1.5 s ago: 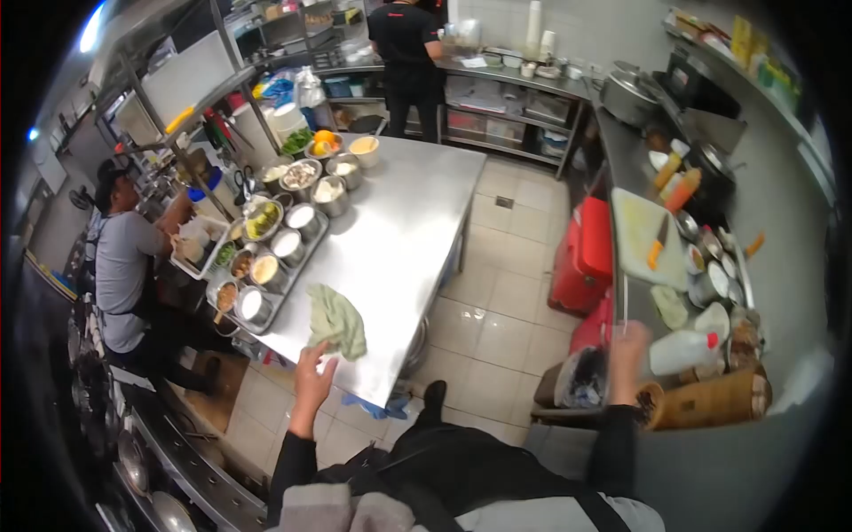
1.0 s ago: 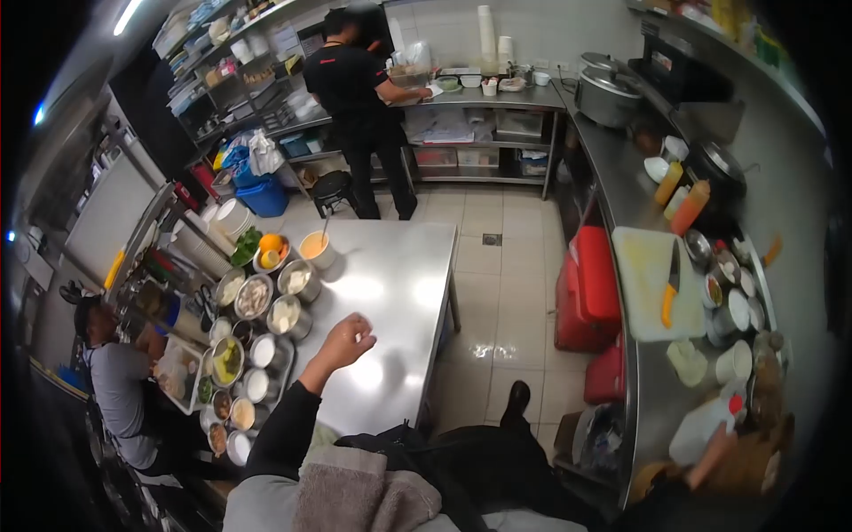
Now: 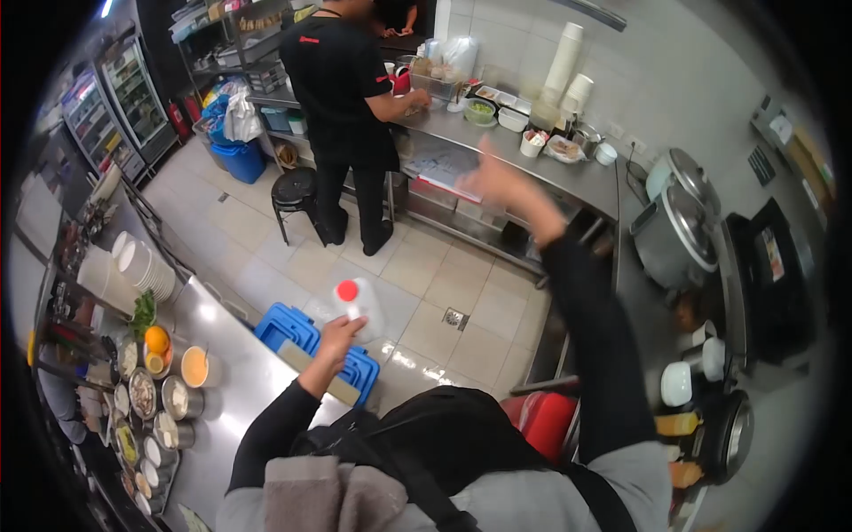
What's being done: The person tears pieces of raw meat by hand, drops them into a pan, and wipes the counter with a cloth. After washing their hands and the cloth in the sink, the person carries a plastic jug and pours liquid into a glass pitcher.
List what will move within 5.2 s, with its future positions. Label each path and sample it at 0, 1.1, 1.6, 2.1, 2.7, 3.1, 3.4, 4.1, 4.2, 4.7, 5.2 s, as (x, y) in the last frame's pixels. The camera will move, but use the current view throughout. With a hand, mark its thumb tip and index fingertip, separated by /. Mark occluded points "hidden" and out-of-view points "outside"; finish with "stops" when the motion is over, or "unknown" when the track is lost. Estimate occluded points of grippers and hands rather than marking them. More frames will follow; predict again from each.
translucent white plastic jug: (351, 314) (233, 174) (231, 117) (219, 99) (247, 61) (259, 49) (266, 46) (289, 27) (290, 27) (293, 36) (295, 34)
red screw cap: (347, 290) (222, 159) (235, 104) (227, 88) (252, 50) (261, 36) (271, 34) (289, 20) (288, 21) (283, 30) (287, 28)
left hand: (364, 319)/(364, 325) (222, 172)/(225, 177) (229, 114)/(225, 115) (224, 95)/(224, 94) (251, 60)/(254, 58) (266, 47)/(270, 44) (274, 44)/(277, 41) (294, 23)/(294, 27) (292, 24)/(291, 28) (284, 30)/(285, 31) (286, 28)/(287, 28)
right hand: (462, 184)/(490, 142) (473, 62)/(474, 65) (242, 110)/(248, 107) (229, 93)/(235, 90) (254, 60)/(258, 55) (269, 43)/(269, 40) (277, 40)/(279, 37) (311, 20)/(319, 14) (335, 18)/(348, 12) (382, 13)/(392, 12) (384, 30)/(390, 31)

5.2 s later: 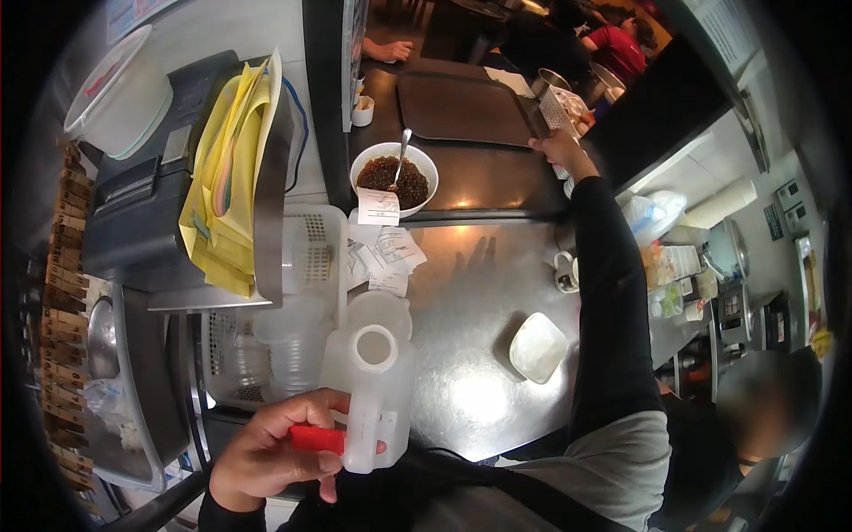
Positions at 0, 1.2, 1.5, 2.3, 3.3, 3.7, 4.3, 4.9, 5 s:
translucent white plastic jug: (369, 396) (398, 391) (393, 385) (397, 370) (405, 364) (476, 320) (473, 324) (463, 332) (463, 332)
red screw cap: (317, 440) (326, 425) (322, 421) (327, 398) (346, 393) (450, 321) (466, 325) (431, 322) (427, 335)
left hand: (337, 463)/(328, 444) (368, 445)/(333, 433) (364, 441)/(327, 430) (367, 418)/(331, 404) (387, 411)/(351, 397) (484, 335)/(462, 327) (490, 339)/(475, 335) (461, 319)/(446, 334) (450, 320)/(442, 335)
right hand: (529, 141)/(542, 145) (533, 169)/(546, 168) (509, 198)/(513, 191) (575, 101)/(576, 105) (588, 94)/(593, 100) (578, 122)/(575, 123) (592, 150)/(593, 147) (597, 132)/(601, 127) (598, 132)/(603, 128)

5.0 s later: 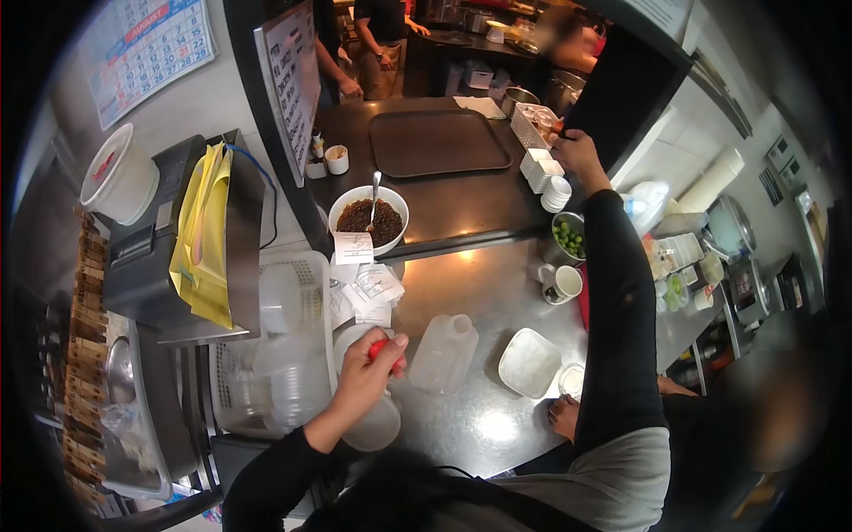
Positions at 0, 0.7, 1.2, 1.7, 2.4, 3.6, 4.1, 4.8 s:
translucent white plastic jug: (443, 354) (443, 354) (443, 354) (443, 354) (445, 382) stops
clear glass carafe: hidden hidden hidden hidden (508, 73) (538, 156) (584, 262) (580, 332)
left hand: (404, 340)/(403, 355) (404, 389)/(409, 379) (418, 387)/(412, 375) (438, 385)/(414, 361) (427, 400)/(427, 378) (509, 107)/(480, 70) (499, 96)/(501, 68) (479, 165)/(488, 155)
right hand: (554, 139)/(560, 133) (489, 248)/(495, 233) (492, 240)/(499, 233) (539, 167)/(553, 161) (521, 91)/(536, 94) (536, 123)/(554, 118) (577, 247)/(591, 234) (567, 335)/(581, 315)

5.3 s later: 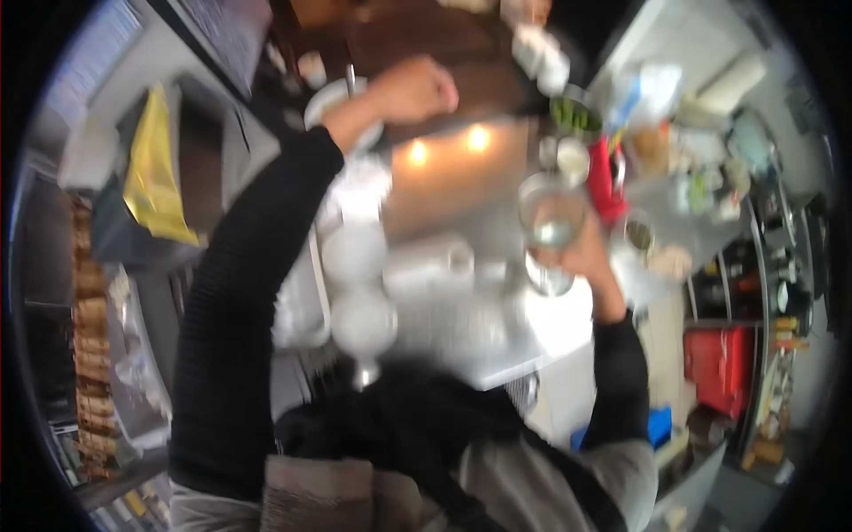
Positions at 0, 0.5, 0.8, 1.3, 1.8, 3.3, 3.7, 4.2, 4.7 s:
translucent white plastic jug: (429, 267) (428, 286) (431, 286) (430, 285) (430, 285) (440, 299) stops
clear glass carafe: (551, 237) (522, 302) (532, 309) (531, 324) (524, 313) (553, 304) stops
left hand: (450, 106)/(449, 104) (408, 294)/(415, 271) (413, 285)/(419, 258) (396, 100)/(399, 83) (416, 260)/(422, 228) (427, 297)/(443, 279) (423, 297)/(439, 279) unknown
right hand: (534, 251)/(544, 221) (503, 303)/(509, 279) (511, 317)/(512, 285) (507, 326)/(518, 302) (506, 317)/(512, 295) (535, 314)/(528, 286) stops

